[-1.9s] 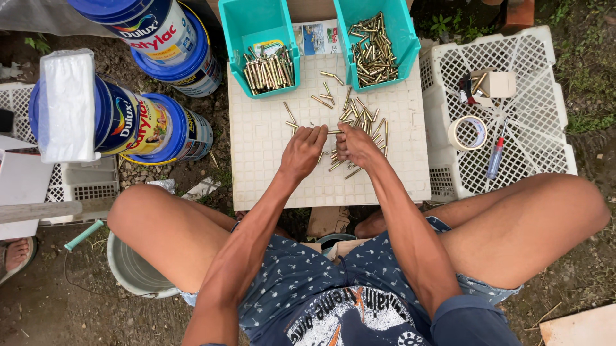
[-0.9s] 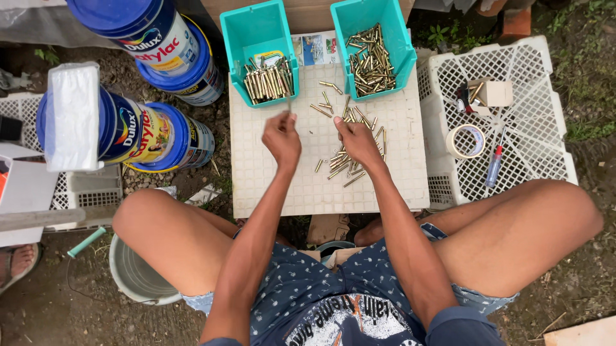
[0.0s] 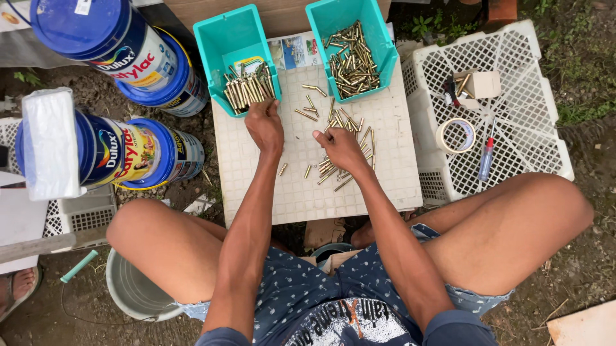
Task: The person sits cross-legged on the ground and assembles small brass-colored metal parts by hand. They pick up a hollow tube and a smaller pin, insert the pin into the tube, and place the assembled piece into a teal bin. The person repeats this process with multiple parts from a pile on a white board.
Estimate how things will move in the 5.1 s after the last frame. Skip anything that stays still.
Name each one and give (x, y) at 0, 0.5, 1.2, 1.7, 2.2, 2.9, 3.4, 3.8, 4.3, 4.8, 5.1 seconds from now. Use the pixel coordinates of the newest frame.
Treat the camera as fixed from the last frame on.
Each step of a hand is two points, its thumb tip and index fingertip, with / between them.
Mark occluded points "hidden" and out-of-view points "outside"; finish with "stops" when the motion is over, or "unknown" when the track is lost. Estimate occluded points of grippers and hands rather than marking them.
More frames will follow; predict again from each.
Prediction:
hollow brass tube: hidden hidden hidden hidden hidden (313, 145) (317, 157) (316, 157) (329, 161) (328, 159) (318, 157)
brass pin: hidden hidden (328, 152) (389, 130) (387, 153) (361, 149) (342, 155) (340, 154) (342, 155) (337, 154) hidden
left hand: (277, 101)/(273, 99) (288, 164)/(287, 162) (315, 172)/(315, 163) (336, 183)/(331, 173) (343, 188)/(339, 182) (318, 149)/(311, 140) (329, 157)/(322, 154) (328, 155)/(322, 153) (330, 155)/(341, 154) (324, 157)/(336, 156) (312, 156)/(321, 154)
right hand: (317, 134)/(324, 148) (333, 137)/(333, 138) (330, 155)/(327, 151) (381, 135)/(382, 129) (382, 160)/(387, 155) (362, 152)/(369, 145) (347, 157)/(353, 152) (346, 157)/(351, 151) (341, 158)/(346, 144) (331, 159)/(332, 144) (360, 112)/(353, 105)

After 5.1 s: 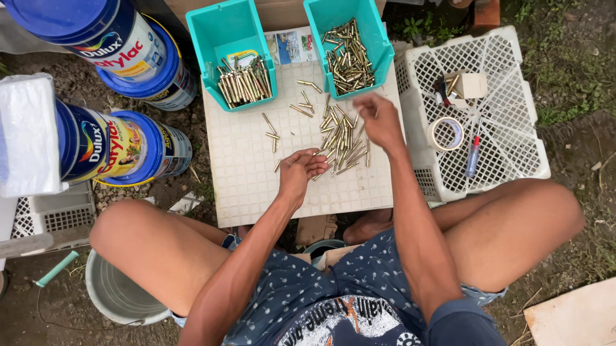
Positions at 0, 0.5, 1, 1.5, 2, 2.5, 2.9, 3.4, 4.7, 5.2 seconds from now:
hollow brass tube: (316, 154) (297, 158) (290, 158) (280, 162) (276, 158) (274, 158) (277, 160) (275, 159) (269, 151) (277, 140)
handful of brass pins: hidden (345, 57) (342, 57) (341, 61) (346, 40) (306, 104) (301, 137) (307, 142) (307, 142) hidden
left hand: (310, 153)/(319, 151) (301, 154)/(306, 152) (298, 156)/(302, 153) (289, 158)/(293, 155) (286, 153)/(290, 149) (281, 154)/(284, 152) (286, 156)/(288, 154) (283, 155)/(285, 153) (275, 148)/(277, 147) (274, 141)/(277, 139)
right hand: (358, 109)/(351, 102) (342, 93)/(332, 40) (337, 96)/(322, 56) (338, 77)/(335, 64) (330, 51)/(349, 31) (309, 128)/(304, 115) (309, 147)/(299, 131) (332, 132)/(324, 127) (308, 126)/(303, 123) (288, 133)/(288, 124)

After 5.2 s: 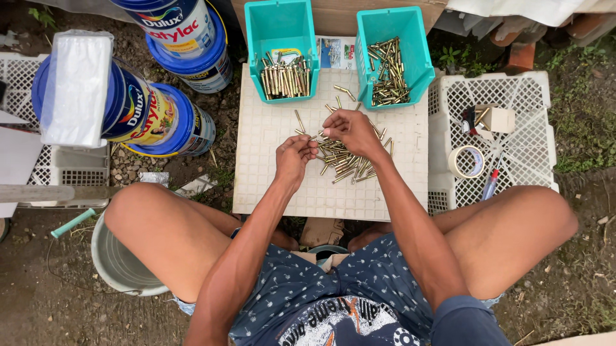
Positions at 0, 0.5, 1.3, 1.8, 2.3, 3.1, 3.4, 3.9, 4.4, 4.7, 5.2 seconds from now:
hollow brass tube: (309, 138) (309, 137) (303, 143) (312, 144) (309, 145) (305, 146) (305, 146) (317, 149) stops
brass pin: (321, 133) (318, 132) (355, 127) hidden hidden hidden hidden hidden hidden hidden hidden
left hand: (306, 139)/(309, 137) (305, 137)/(308, 136) (315, 138)/(319, 137) (327, 142)/(328, 140) (324, 143)/(324, 141) stops
right hand: (323, 133)/(324, 124) (322, 135)/(323, 126) (354, 130)/(354, 125) (361, 152)/(347, 150) (353, 150)/(346, 144) (341, 154)/(338, 153) (345, 150)/(343, 150) (345, 152)/(346, 151) (344, 155)/(346, 152) (335, 143)/(338, 135) (329, 146)/(332, 139)

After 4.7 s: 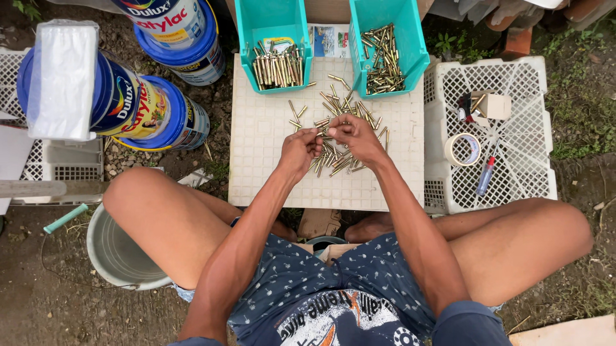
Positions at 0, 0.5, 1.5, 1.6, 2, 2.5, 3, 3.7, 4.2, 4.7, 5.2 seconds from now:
hollow brass tube: (314, 136) (314, 137) (318, 138) (322, 141) (327, 138) (331, 140) (336, 142) (330, 135) (335, 130) (329, 135) (330, 134)
brass pin: hidden hidden hidden hidden (345, 166) (349, 155) (346, 143) (342, 136) (347, 131) (342, 140) (340, 139)
left hand: (316, 131)/(320, 132) (315, 134)/(318, 134) (326, 134)/(327, 137) (330, 137)/(329, 140) (333, 134)/(331, 135) (338, 136)/(338, 137) (341, 139)/(340, 141) (340, 132)/(340, 136) (326, 121)/(335, 130) (322, 122)/(329, 137) (325, 120)/(330, 138)
right hand: (329, 132)/(331, 125) (323, 136)/(325, 129) (324, 141)/(325, 132) (328, 143)/(329, 134) (355, 179)/(348, 173) (346, 161)/(345, 153) (346, 147)/(347, 137) (348, 131)/(348, 141) (356, 125)/(358, 140) (339, 144)/(347, 132) (334, 144)/(345, 140)

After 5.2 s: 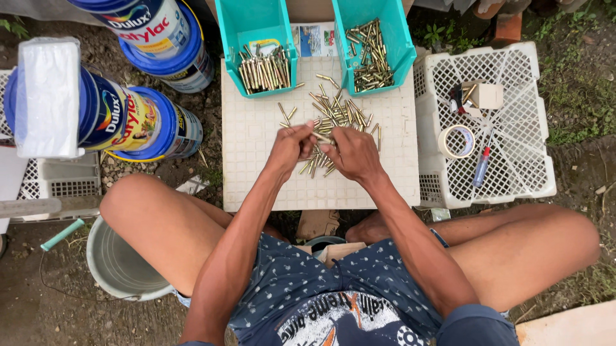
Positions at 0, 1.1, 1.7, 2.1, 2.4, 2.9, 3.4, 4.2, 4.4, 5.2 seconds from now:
hollow brass tube: (319, 136) (316, 137) (317, 137) (323, 133) (320, 134) (320, 135) (322, 139) (312, 130) (303, 121) (285, 81)
brass pin: (328, 140) (323, 140) (325, 139) (333, 133) (332, 134) (331, 135) (333, 141) (320, 125) (312, 115) (284, 70)
left hand: (313, 122)/(318, 140) (315, 125)/(318, 146) (312, 126)/(314, 144) (320, 133)/(324, 135) (315, 137)/(318, 134) (311, 135)/(313, 134) (307, 139)/(312, 137) (309, 139)/(311, 133) (298, 131)/(296, 124) (290, 90)/(280, 86)
right hand: (322, 146)/(334, 141) (322, 145)/(334, 150) (324, 140)/(338, 150) (340, 120)/(342, 148) (336, 121)/(345, 143) (333, 122)/(343, 144) (330, 135)/(343, 149) (347, 110)/(342, 142) (345, 115)/(341, 140) (335, 132)/(333, 147)

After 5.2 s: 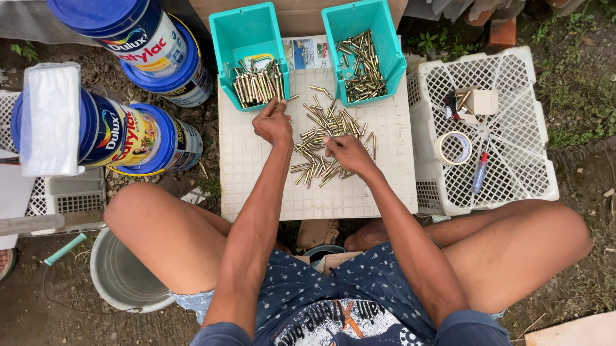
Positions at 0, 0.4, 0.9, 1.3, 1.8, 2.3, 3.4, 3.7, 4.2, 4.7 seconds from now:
brass pin: hidden hidden hidden hidden (320, 157) (326, 148) (316, 147) (315, 146) (316, 148) (320, 148)
left hand: (284, 101)/(274, 98) (283, 98)/(276, 97) (279, 101)/(279, 98) (282, 119)/(284, 116) (299, 165)/(298, 165) (306, 162)/(309, 158) (314, 156)/(315, 151) (314, 154)/(314, 151) (316, 155)/(313, 144) (315, 151)/(317, 144)
right hand: (327, 142)/(327, 156) (326, 143)/(325, 157) (320, 146)/(322, 159) (340, 137)/(341, 141) (319, 165)/(321, 161) (326, 145)/(322, 140) (314, 151)/(314, 143) (313, 149)/(311, 142) (317, 153)/(314, 147) (324, 155)/(322, 155)

